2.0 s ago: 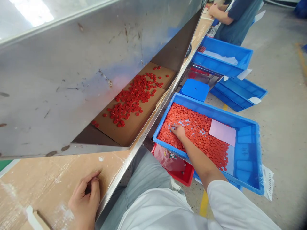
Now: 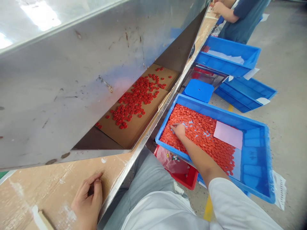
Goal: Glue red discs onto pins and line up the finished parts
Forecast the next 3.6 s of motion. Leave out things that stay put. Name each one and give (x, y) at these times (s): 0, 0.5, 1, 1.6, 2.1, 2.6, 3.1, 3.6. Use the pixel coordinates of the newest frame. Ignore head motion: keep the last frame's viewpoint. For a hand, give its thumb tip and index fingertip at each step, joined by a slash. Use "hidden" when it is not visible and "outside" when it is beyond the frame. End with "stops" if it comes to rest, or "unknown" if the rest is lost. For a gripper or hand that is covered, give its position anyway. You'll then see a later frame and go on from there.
single red disc: hidden hidden hidden (149, 170) (142, 183) (141, 184) (143, 182) (147, 187)
handful of red discs: hidden hidden (182, 140) (168, 176) (171, 186) (178, 169) (172, 161) (173, 166)
left hand: (98, 180)/(98, 175) (98, 181)/(98, 177) (144, 172)/(147, 166) (143, 154)/(159, 148) (133, 163)/(150, 157) (132, 165)/(146, 160) (136, 166)/(146, 159) (142, 171)/(147, 170)
right hand: (171, 126)/(173, 126) (174, 126)/(175, 126) (172, 139)/(173, 138) (151, 174)/(151, 168) (153, 184)/(152, 180) (177, 151)/(175, 157) (179, 148)/(171, 140) (171, 146)/(176, 156)

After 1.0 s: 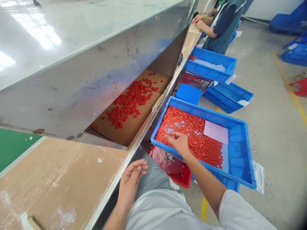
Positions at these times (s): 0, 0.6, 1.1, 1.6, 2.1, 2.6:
single red disc: hidden (146, 162) (139, 172) (139, 173) (141, 173) (144, 178)
handful of red discs: (175, 136) (162, 166) (165, 171) (171, 158) (166, 153) (167, 157)
left hand: (140, 165)/(143, 161) (140, 148)/(154, 141) (131, 155)/(146, 147) (130, 158)/(143, 151) (133, 159)/(143, 152) (139, 165)/(143, 163)
right hand: (166, 135)/(167, 136) (147, 165)/(147, 160) (149, 172)/(148, 168) (170, 142)/(168, 147) (172, 141)/(164, 134) (164, 139)/(170, 148)

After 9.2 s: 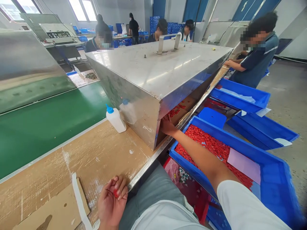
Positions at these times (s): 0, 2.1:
left hand: (114, 180)/(114, 181) outside
right hand: (157, 120)/(158, 116) outside

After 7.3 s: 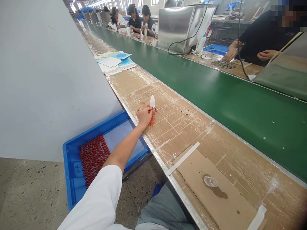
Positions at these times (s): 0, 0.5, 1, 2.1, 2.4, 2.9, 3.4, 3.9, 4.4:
red disc with metal pin: (150, 111) (159, 118) (205, 181) (216, 219) (214, 217) (218, 227) (216, 225) (214, 217) (218, 213)
left hand: (152, 110)/(152, 111) (157, 119)/(157, 118) (194, 180)/(198, 180) (211, 215)/(216, 214) (210, 215)/(217, 213) (211, 223)/(227, 227) (209, 222)/(227, 229) (212, 222)/(219, 217) (215, 218)/(220, 209)

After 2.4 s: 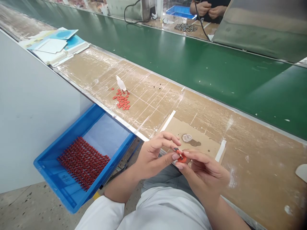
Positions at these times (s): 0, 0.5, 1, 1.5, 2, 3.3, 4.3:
red disc with metal pin: (181, 157) (182, 161) (182, 162) (182, 157) (184, 153) (169, 141) (133, 95)
left hand: (178, 157)/(181, 153) (177, 161)/(187, 158) (176, 162)/(187, 160) (178, 161)/(184, 155) (182, 157)/(184, 150) (169, 149)/(167, 139) (134, 96)/(134, 97)
right hand: (177, 164)/(186, 155) (179, 166)/(185, 165) (183, 166)/(184, 166) (184, 161)/(183, 163) (184, 154)/(186, 158) (172, 144)/(174, 138) (178, 168)/(174, 165)

